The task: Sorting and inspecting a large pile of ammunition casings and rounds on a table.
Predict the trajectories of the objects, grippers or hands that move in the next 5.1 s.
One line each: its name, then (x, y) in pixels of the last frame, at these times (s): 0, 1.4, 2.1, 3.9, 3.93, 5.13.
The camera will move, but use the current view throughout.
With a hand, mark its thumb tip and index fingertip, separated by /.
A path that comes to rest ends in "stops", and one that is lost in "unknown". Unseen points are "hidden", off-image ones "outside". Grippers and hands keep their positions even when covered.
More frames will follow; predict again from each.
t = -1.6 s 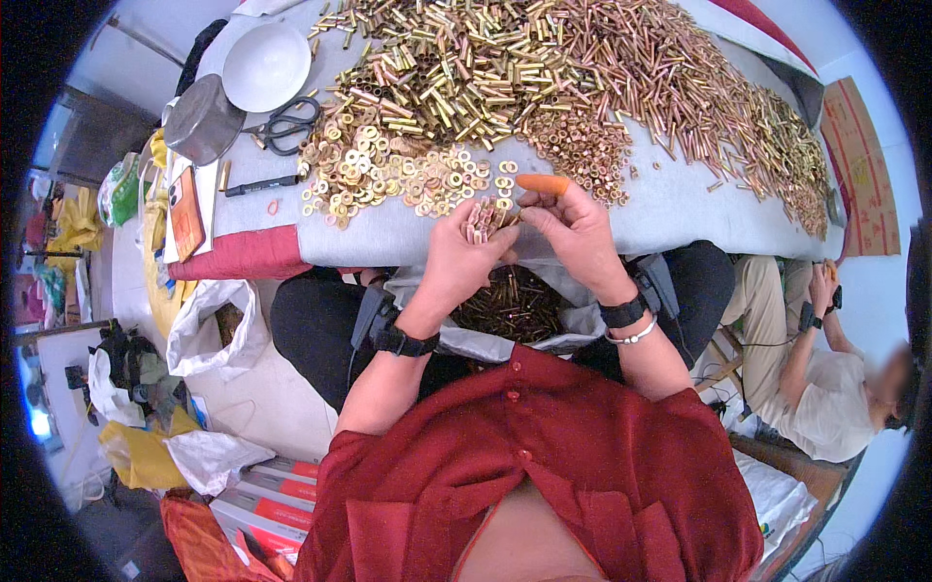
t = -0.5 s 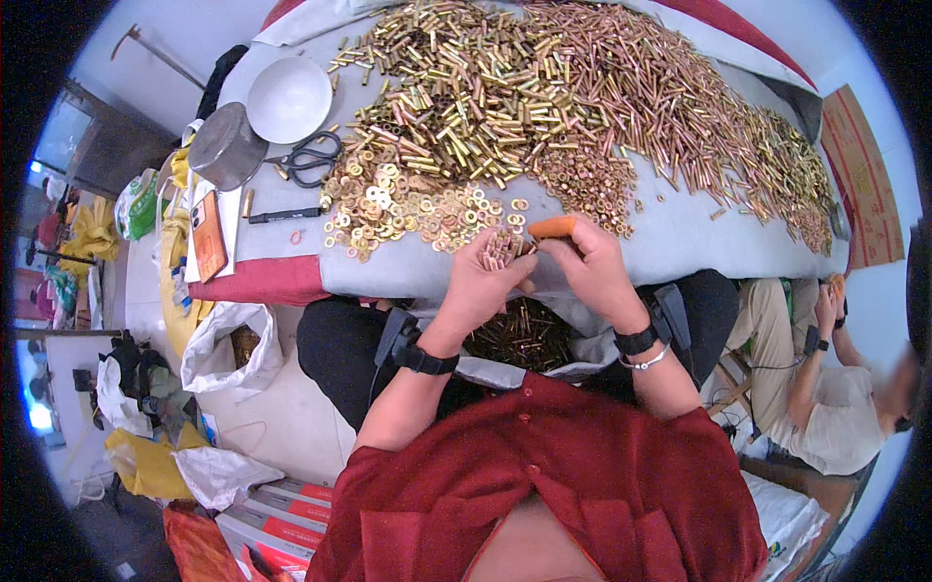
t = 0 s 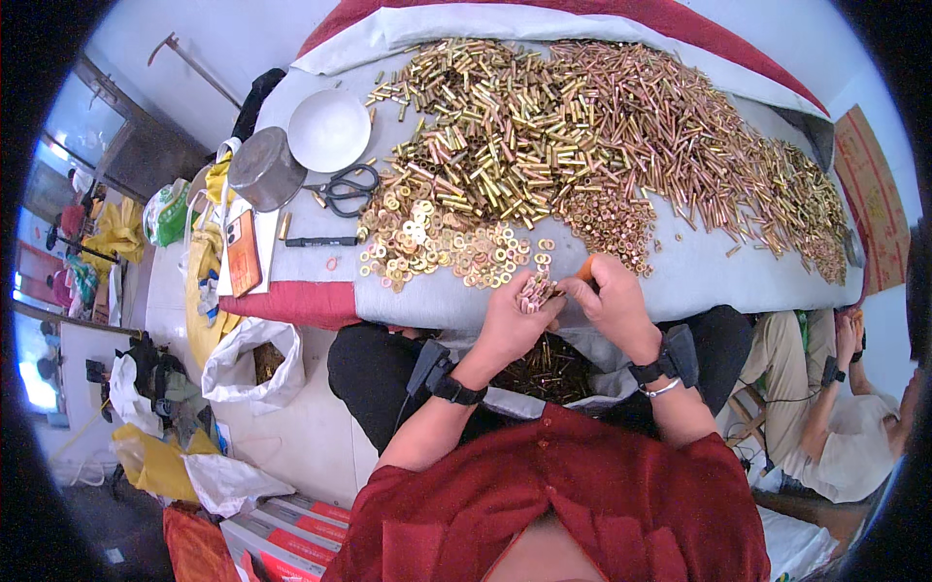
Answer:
bunch of brass-colored bolts: (534, 294) (541, 306) (530, 298) (508, 288) (507, 288) (528, 292)
left hand: (564, 300)/(555, 289) (565, 317)/(553, 309) (558, 310)/(556, 307) (541, 288)/(534, 283) (540, 287)/(533, 282) (556, 295)/(547, 290)
right hand: (566, 284)/(580, 278) (531, 225)/(535, 214) (589, 279)/(575, 266) (572, 243)/(585, 238) (571, 241)/(584, 236) (571, 267)/(570, 256)

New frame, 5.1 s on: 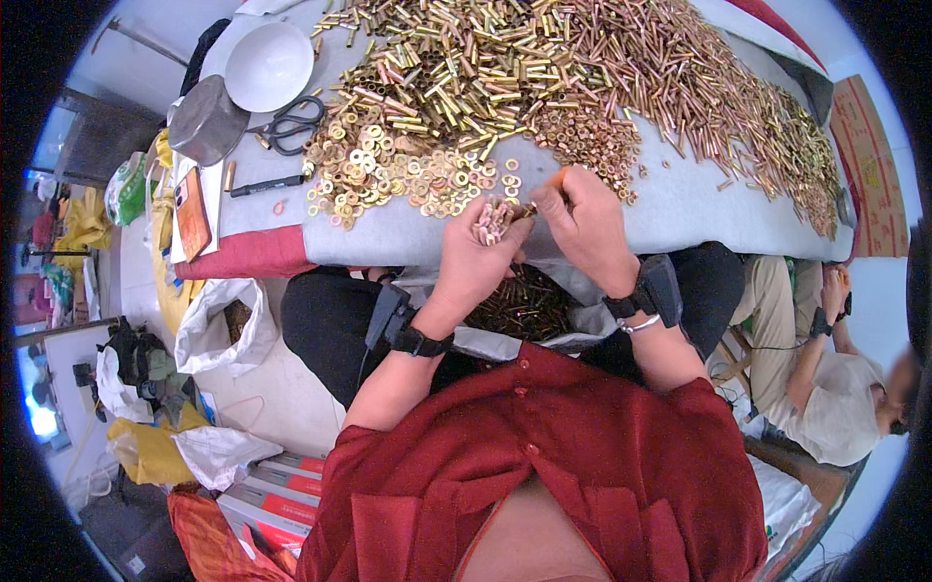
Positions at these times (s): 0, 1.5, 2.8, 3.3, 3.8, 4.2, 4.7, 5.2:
bunch of brass-colored bolts: (494, 223) (474, 218) stops
left hand: (526, 224)/(516, 219) (511, 223)/(504, 216) (509, 213)/(513, 215) (511, 213)/(505, 209) (519, 225)/(519, 221) (514, 216)/(509, 213) (512, 217)/(503, 209) (510, 215)/(499, 207)
right hand: (543, 193)/(542, 181) (504, 156)/(495, 146) (528, 199)/(524, 186) (517, 164)/(523, 155) (532, 214)/(534, 205) (568, 181)/(578, 176) (554, 183)/(558, 178) (533, 184)/(531, 171)

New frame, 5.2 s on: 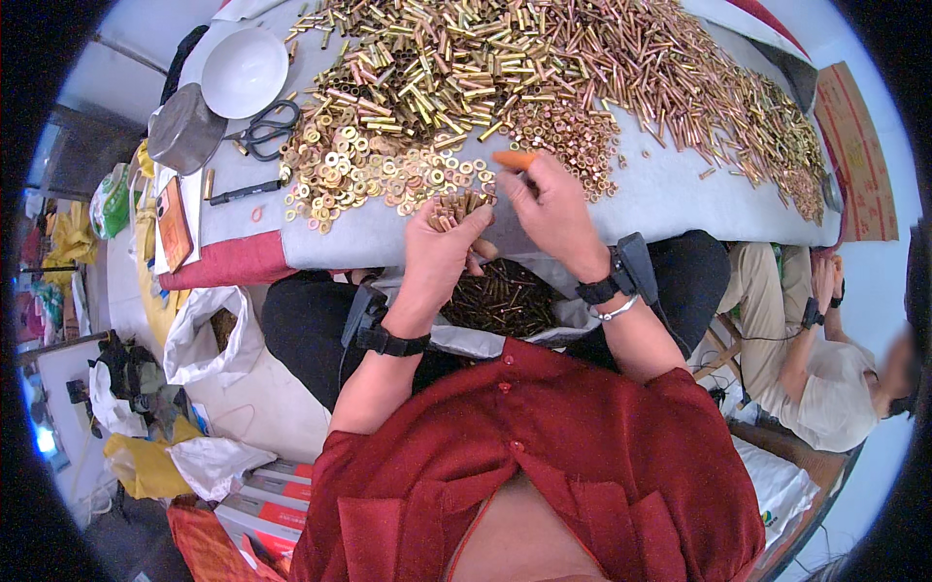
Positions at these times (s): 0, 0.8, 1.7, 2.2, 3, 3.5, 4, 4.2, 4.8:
bunch of brass-colored bolts: (456, 211) (466, 216) (451, 209) (437, 201) (459, 214) (461, 214) (464, 212) (463, 214) (466, 221)
left hand: (488, 211)/(477, 203) (496, 220)/(487, 217) (487, 210)/(476, 206) (469, 198)/(465, 193) (490, 215)/(479, 212) (498, 215)/(486, 212) (497, 220)/(484, 214) (500, 220)/(489, 212) (503, 227)/(490, 218)
right hand: (511, 179)/(509, 165) (507, 206)/(495, 197) (540, 167)/(557, 144) (509, 169)/(508, 148) (506, 202)/(495, 189) (506, 198)/(511, 186) (512, 202)/(506, 190) (515, 207)/(507, 191) (517, 215)/(512, 198)

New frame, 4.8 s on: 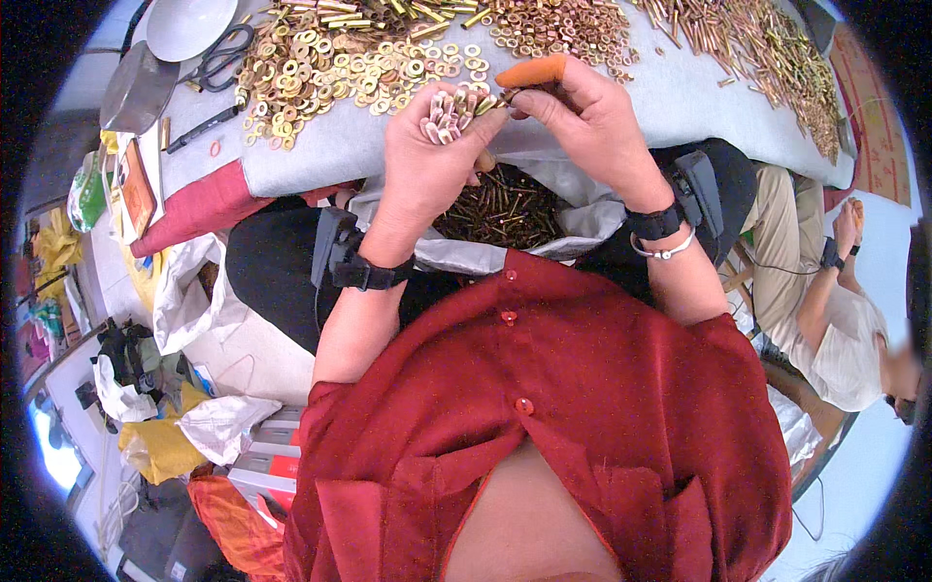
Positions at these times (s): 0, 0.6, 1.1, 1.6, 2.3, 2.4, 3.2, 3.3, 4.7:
bunch of brass-colored bolts: (454, 113) (457, 114) (509, 104) (497, 101) (492, 113) (469, 113) (476, 142) (494, 158) (457, 126)
left hand: (501, 117)/(484, 109) (509, 116)/(495, 114) (540, 119)/(515, 105) (535, 120)/(521, 110) (526, 122)/(524, 113) (515, 119)/(520, 112) (522, 148)/(505, 152) (534, 167)/(514, 165) (503, 126)/(497, 121)
right hand: (516, 102)/(509, 84) (526, 99)/(518, 86) (568, 97)/(557, 80) (560, 97)/(554, 88) (588, 102)/(546, 86) (599, 104)/(538, 83) (542, 65)/(503, 95) (502, 52)/(498, 47) (552, 109)/(533, 95)

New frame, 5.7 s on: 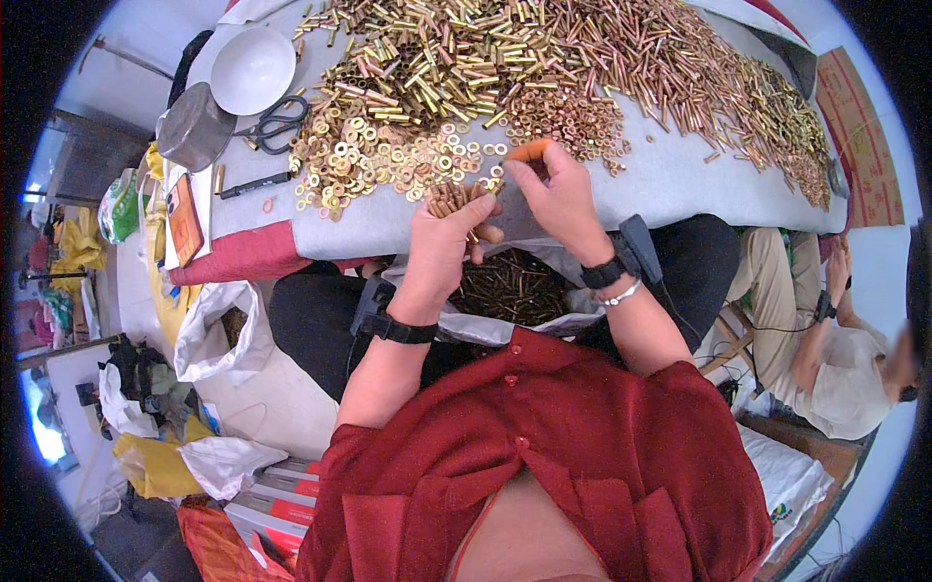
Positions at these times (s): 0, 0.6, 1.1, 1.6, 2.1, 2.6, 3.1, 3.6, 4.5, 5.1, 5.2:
bunch of brass-colored bolts: (453, 201) (483, 209) (483, 196) (518, 203) (493, 217) (486, 218) (498, 204) (514, 230) (467, 203) (455, 192) (463, 195)
left hand: (491, 199)/(485, 195) (515, 208)/(510, 204) (516, 195)/(513, 194) (548, 208)/(537, 201) (527, 222)/(518, 232) (523, 221)/(514, 216) (529, 205)/(529, 207) (553, 241)/(541, 238) (494, 195)/(495, 194) (483, 187)/(484, 184) (493, 192)/(491, 189)
right hand: (511, 168)/(520, 162) (530, 215)/(529, 203) (542, 158)/(553, 152) (559, 199)/(560, 194) (546, 207)/(542, 198) (538, 217)/(535, 202) (601, 175)/(525, 188) (551, 165)/(548, 165) (509, 139)/(502, 130) (521, 164)/(516, 151) (535, 173)/(528, 158)

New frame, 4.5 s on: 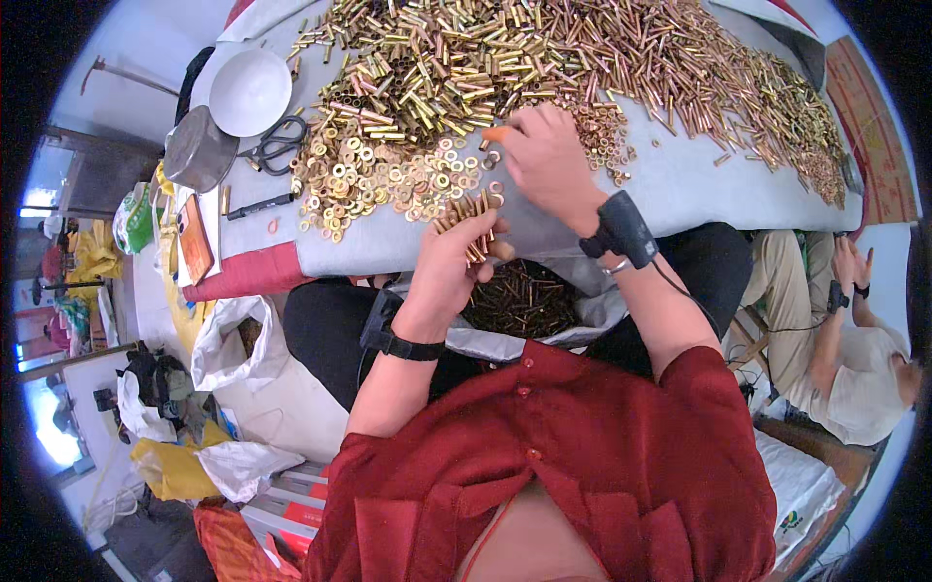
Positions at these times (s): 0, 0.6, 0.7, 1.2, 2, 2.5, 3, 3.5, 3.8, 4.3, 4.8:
bunch of brass-colored bolts: (466, 218) (453, 207) (462, 210) (481, 224) (444, 204) (470, 211) (473, 217) (466, 205) (477, 210) (498, 221) (495, 215)
left hand: (492, 209)/(495, 208) (481, 201)/(483, 197) (492, 206)/(491, 202) (518, 231)/(516, 228) (482, 196)/(482, 195) (506, 212)/(501, 207) (512, 217)/(507, 213) (499, 204)/(491, 201) (513, 210)/(504, 206) (525, 221)/(517, 214) (527, 216)/(519, 211)
right hand: (509, 149)/(501, 139) (521, 175)/(516, 162) (535, 184)/(528, 169) (541, 227)/(525, 212) (516, 194)/(522, 183) (521, 199)/(525, 193) (527, 214)/(528, 202) (526, 162)/(531, 151) (528, 199)/(527, 188) (544, 212)/(540, 199) (545, 208)/(541, 192)

